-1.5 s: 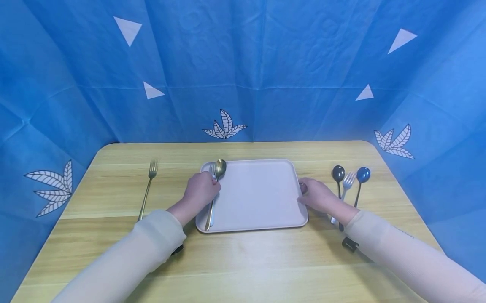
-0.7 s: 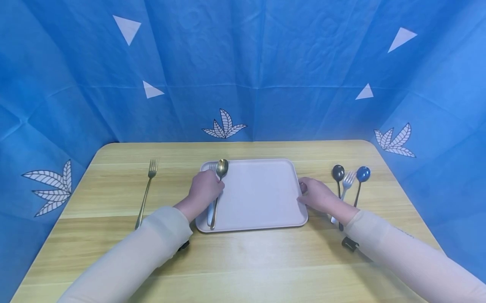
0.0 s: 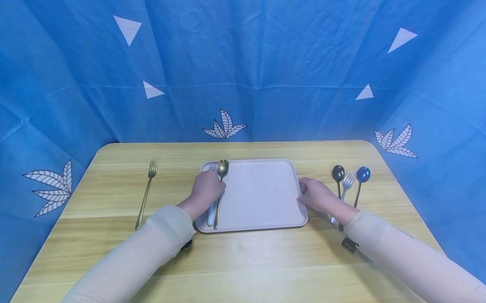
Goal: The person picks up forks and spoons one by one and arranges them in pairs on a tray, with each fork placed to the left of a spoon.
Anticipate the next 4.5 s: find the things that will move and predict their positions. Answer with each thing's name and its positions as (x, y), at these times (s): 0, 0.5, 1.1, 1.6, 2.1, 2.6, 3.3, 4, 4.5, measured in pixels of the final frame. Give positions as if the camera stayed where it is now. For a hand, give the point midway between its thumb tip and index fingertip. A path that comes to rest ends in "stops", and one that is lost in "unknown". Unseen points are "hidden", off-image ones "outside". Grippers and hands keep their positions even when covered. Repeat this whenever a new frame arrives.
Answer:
left hand: (216, 188) (215, 188) (216, 187) (216, 187) (216, 186) (214, 186) (200, 182) (188, 181) (175, 180)

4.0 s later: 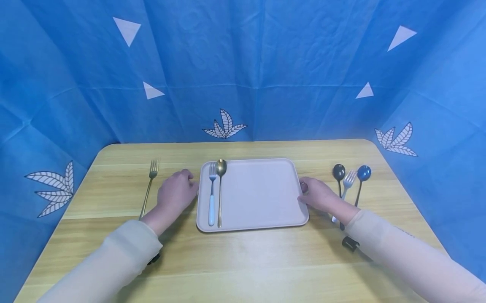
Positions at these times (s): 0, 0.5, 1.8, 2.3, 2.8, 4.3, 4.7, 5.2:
gold fork: (147, 194) (147, 194) (147, 194) (147, 194) (148, 193) (152, 195) (156, 196) (160, 195)
left hand: (189, 181) (176, 180) (149, 185) (145, 189) (143, 193) (148, 195) (150, 197) (152, 197)

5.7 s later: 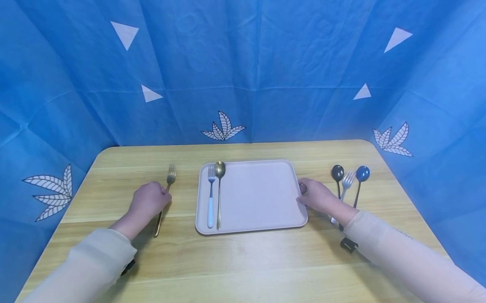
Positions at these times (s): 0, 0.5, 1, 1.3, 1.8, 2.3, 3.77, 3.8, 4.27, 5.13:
gold fork: (165, 199) (172, 198) (179, 197) (182, 198) (188, 198) (194, 198) (216, 197) (216, 197) (223, 196) (233, 194)
left hand: (157, 199) (165, 197) (172, 198) (175, 198) (182, 197) (189, 196) (208, 196) (209, 196) (217, 195) (226, 193)

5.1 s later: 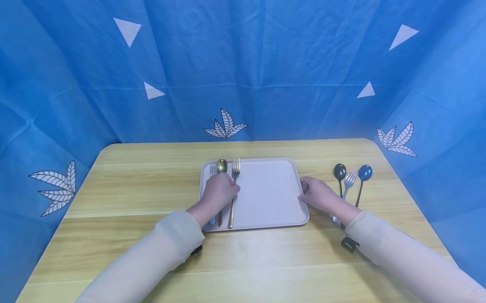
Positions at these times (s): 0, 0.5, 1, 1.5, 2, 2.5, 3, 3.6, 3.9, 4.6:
gold fork: (234, 192) (239, 192) (242, 192) stops
left hand: (228, 191) (234, 191) (236, 192) (239, 193) (239, 192) (240, 190) (240, 190) (240, 190) (235, 188) (222, 186)

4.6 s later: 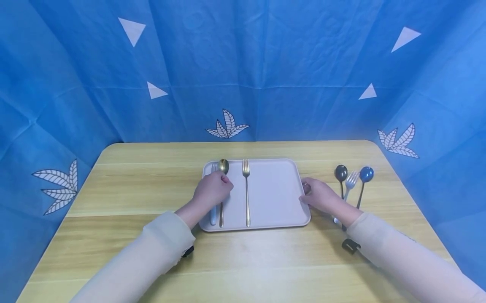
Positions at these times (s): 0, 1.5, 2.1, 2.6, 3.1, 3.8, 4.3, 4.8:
left hand: (224, 186) (197, 196) stops
right hand: (299, 190) (299, 190) (298, 190) (298, 190) (306, 189) (331, 185) (342, 184) (356, 186)

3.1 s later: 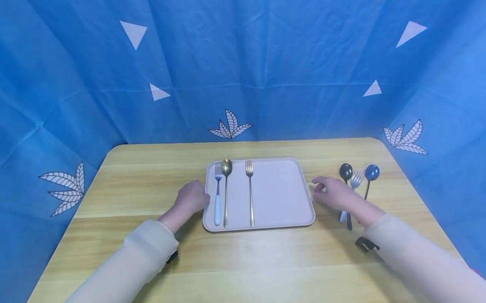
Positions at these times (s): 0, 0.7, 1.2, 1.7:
right hand: (311, 189) (337, 184) (349, 183) (363, 185)

